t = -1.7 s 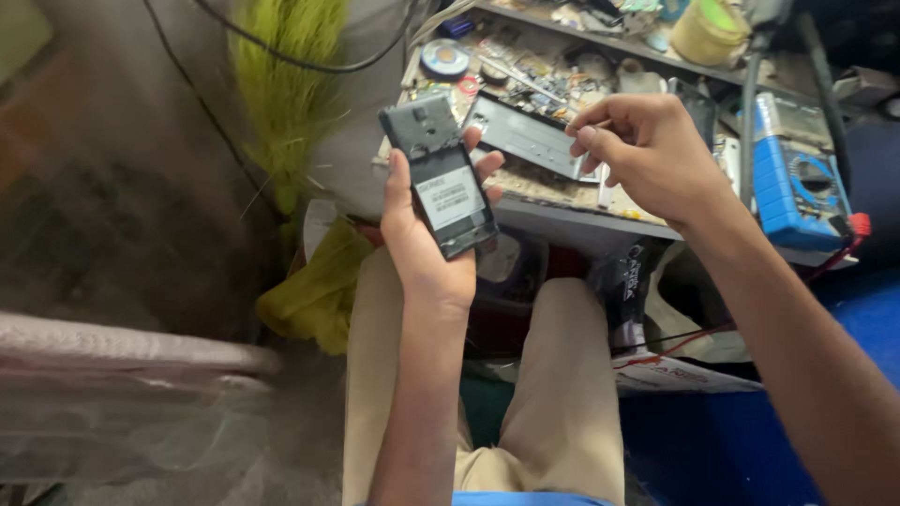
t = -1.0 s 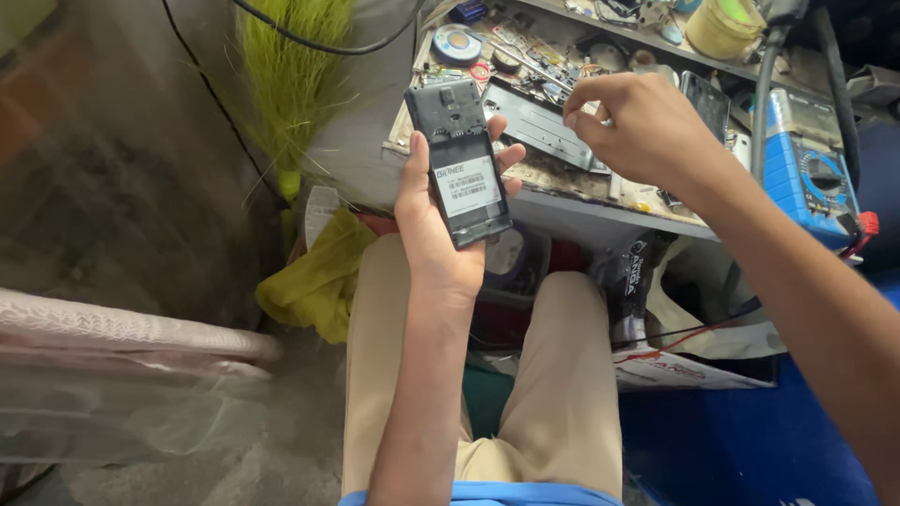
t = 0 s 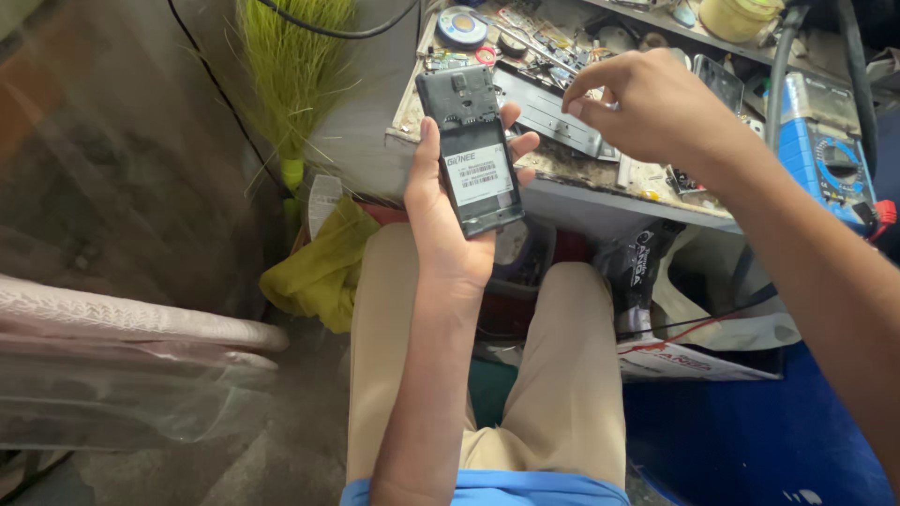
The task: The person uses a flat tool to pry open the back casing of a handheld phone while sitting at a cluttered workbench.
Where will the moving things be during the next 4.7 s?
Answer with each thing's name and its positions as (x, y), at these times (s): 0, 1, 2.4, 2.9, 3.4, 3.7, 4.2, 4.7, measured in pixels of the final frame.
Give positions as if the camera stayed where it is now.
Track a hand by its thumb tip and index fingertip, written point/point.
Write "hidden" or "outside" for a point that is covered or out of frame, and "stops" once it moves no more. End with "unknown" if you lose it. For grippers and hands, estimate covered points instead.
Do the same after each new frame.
black phone with white barcode label: (470, 150) (471, 148) (471, 155) (467, 154) (467, 151) (468, 152) (539, 176) (609, 256)
flat metal pry tool: (540, 49) (540, 49) (528, 51) (558, 13) (563, 6) (651, 7) (819, 256) (877, 256)
left hand: (422, 125)/(483, 98) (425, 123)/(482, 95) (424, 125)/(483, 100) (413, 126)/(475, 99) (414, 124)/(476, 94) (413, 124)/(477, 94) (467, 138)/(566, 124) (517, 219)/(662, 236)
right hand: (574, 111)/(566, 97) (592, 71)/(585, 51) (541, 58)/(550, 51) (575, 29)/(573, 22) (565, 20)/(563, 42) (647, 39)/outside (818, 262)/(770, 257) (847, 273)/(849, 244)

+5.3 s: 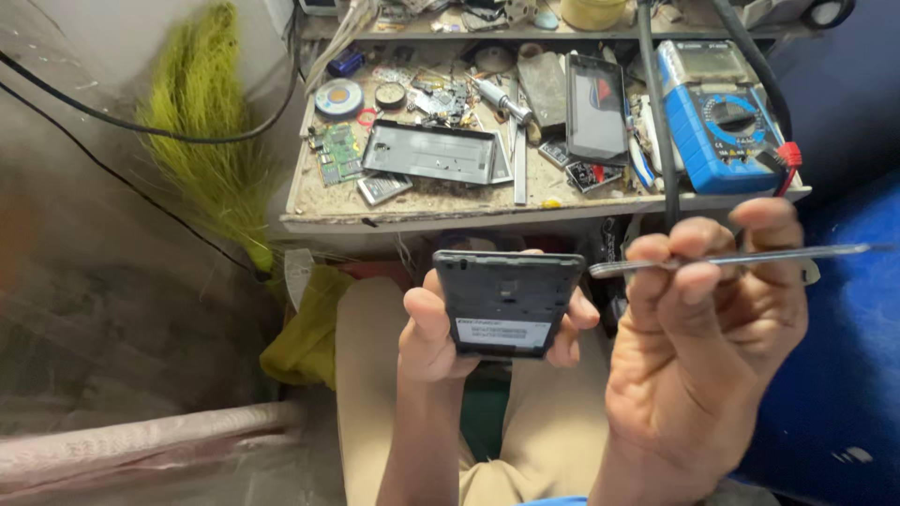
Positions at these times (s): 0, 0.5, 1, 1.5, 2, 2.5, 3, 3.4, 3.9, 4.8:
black phone with white barcode label: (506, 302) (502, 275) (479, 244) (480, 244) (481, 244) (484, 244) (497, 253) (512, 258) stops
flat metal pry tool: (731, 259) (735, 239) (646, 195) (647, 196) (650, 212) (661, 205) (657, 190) (696, 216) (690, 260) (626, 166)
left hand: (402, 299)/(552, 263) (500, 299)/(545, 260) (502, 256)/(505, 221) (503, 252)/(501, 219) (502, 251)/(501, 215) (505, 255)/(495, 227) (524, 266)/(510, 241) (528, 268)/(515, 245) (517, 265)/(511, 238) (531, 273)/(528, 244)
right hand: (704, 269)/(733, 233) (653, 240)/(673, 225) (570, 201)/(584, 199) (560, 201)/(578, 202) (560, 205)/(591, 210) (571, 197)/(595, 209) (598, 209)/(604, 210) (629, 226)/(660, 225) (603, 210)/(625, 239) (593, 187)/(602, 189)

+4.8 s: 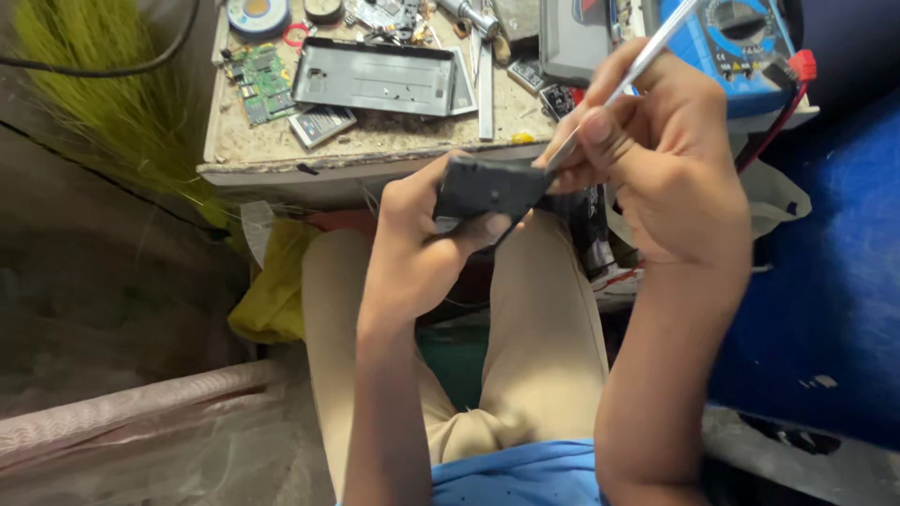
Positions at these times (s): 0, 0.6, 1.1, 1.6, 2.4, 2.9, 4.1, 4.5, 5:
black phone with white barcode label: (489, 197) (417, 174) (414, 177) (417, 178) (406, 183) (405, 185) (426, 194) (419, 199) (415, 200)
flat metal pry tool: (629, 79) (660, 162) (632, 222) (636, 229) (648, 245) (658, 266) (660, 259) (658, 306) (656, 238)
left hand: (510, 221)/(506, 187) (350, 130)/(427, 130) (352, 138)/(431, 135) (350, 149)/(424, 134) (330, 162)/(407, 141) (327, 169)/(406, 141) (355, 166)/(426, 152) (342, 177)/(414, 152) (340, 180)/(416, 155)
right hand: (585, 110)/(597, 113) (579, 174)/(586, 165) (554, 227)/(586, 205) (557, 221)/(595, 211) (557, 217)/(600, 223) (555, 226)/(604, 241) (573, 229)/(611, 239) (557, 243)/(614, 269) (574, 229)/(564, 208)

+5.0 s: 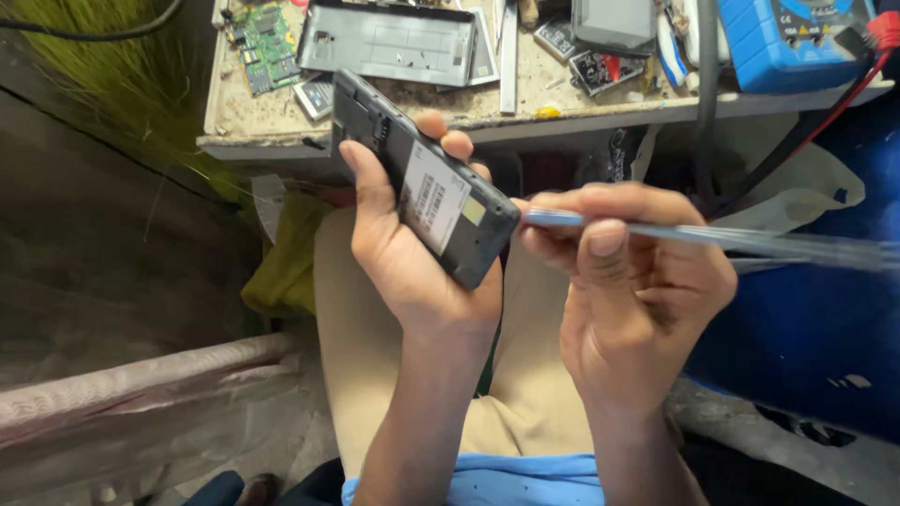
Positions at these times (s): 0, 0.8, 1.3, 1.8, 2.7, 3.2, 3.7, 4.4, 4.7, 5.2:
black phone with white barcode label: (425, 180) (421, 180) (460, 190) (393, 184) (423, 189) (429, 179) (423, 162) (421, 163) (420, 162) (436, 164)
flat metal pry tool: (710, 236) (712, 260) (730, 276) (720, 292) (724, 286) (723, 261) (678, 199) (684, 219) (647, 180) (704, 196)
left hand: (341, 156)/(426, 128) (330, 159)/(405, 122) (370, 169)/(454, 139) (296, 182)/(388, 149) (331, 175)/(414, 135) (345, 162)/(407, 121) (354, 143)/(421, 107) (354, 146)/(415, 111) (357, 147)/(402, 117) (376, 142)/(425, 115)
right hand: (608, 222)/(597, 195) (608, 221)/(608, 200) (635, 217)/(638, 217) (634, 261)/(630, 249) (632, 249)/(629, 239) (610, 222)/(610, 206) (567, 164)/(565, 155) (560, 166)/(563, 154) (562, 154)/(562, 149) (574, 161)/(577, 154)

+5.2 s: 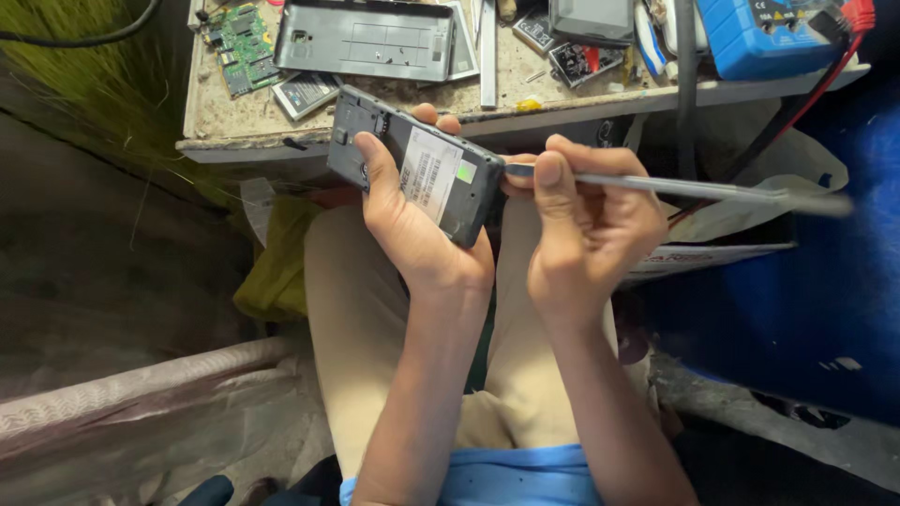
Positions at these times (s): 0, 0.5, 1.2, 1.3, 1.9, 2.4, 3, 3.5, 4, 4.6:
black phone with white barcode label: (416, 166) (419, 167) (409, 153) (406, 149) (399, 157) (403, 163) (404, 182) (398, 178) (416, 173) (405, 163)
flat metal pry tool: (675, 187) (628, 164) (605, 169) (598, 167) (684, 205) (691, 213) (625, 249) (635, 224) (593, 181) (613, 183)
left hand: (354, 146)/(403, 118) (355, 147)/(411, 119) (348, 126)/(408, 106) (342, 126)/(406, 107) (327, 153)/(414, 142) (325, 146)/(415, 134) (330, 156)/(396, 121) (329, 160)/(383, 124) (349, 145)/(411, 116) (366, 137)/(390, 110)
right hand: (548, 158)/(551, 151) (551, 164)/(545, 149) (563, 163)/(546, 157) (566, 165)/(546, 159) (575, 221)/(562, 219) (579, 219)/(563, 212) (543, 211)/(540, 204) (542, 198)/(537, 189) (553, 177)/(532, 167) (560, 171)/(545, 160)

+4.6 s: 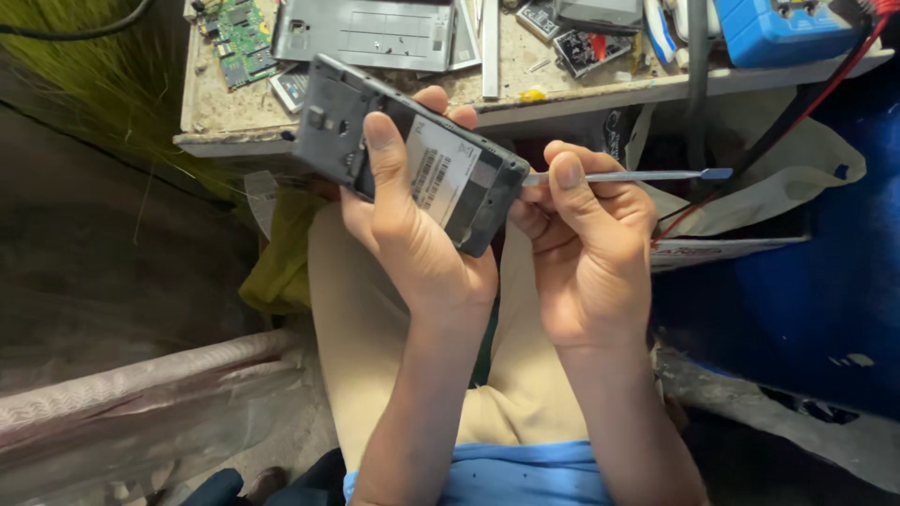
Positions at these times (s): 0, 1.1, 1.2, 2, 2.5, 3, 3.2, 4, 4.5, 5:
black phone with white barcode label: (411, 155) (413, 159) (412, 155) (503, 109) (519, 141) (514, 141) (532, 147) (509, 161) (474, 149) (507, 161)
flat metal pry tool: (629, 176) (643, 198) (638, 188) (743, 99) (745, 84) (722, 110) (724, 123) (696, 135) (758, 158) (704, 183)
left hand: (370, 128)/(394, 100) (367, 137)/(399, 108) (370, 147)/(393, 110) (488, 101)/(483, 83) (541, 203)/(516, 70) (523, 150)/(524, 117) (518, 154)/(518, 126) (508, 137)/(483, 140) (493, 150)/(442, 135) (526, 155)/(448, 147)
right hand: (573, 163)/(556, 152) (568, 180)/(547, 166) (577, 174)/(552, 170) (664, 52)/(673, 44) (632, 59)/(644, 76) (600, 115)/(648, 120) (586, 125)/(640, 131) (544, 147)/(580, 141) (686, 148)/(703, 135) (556, 155)/(587, 157)

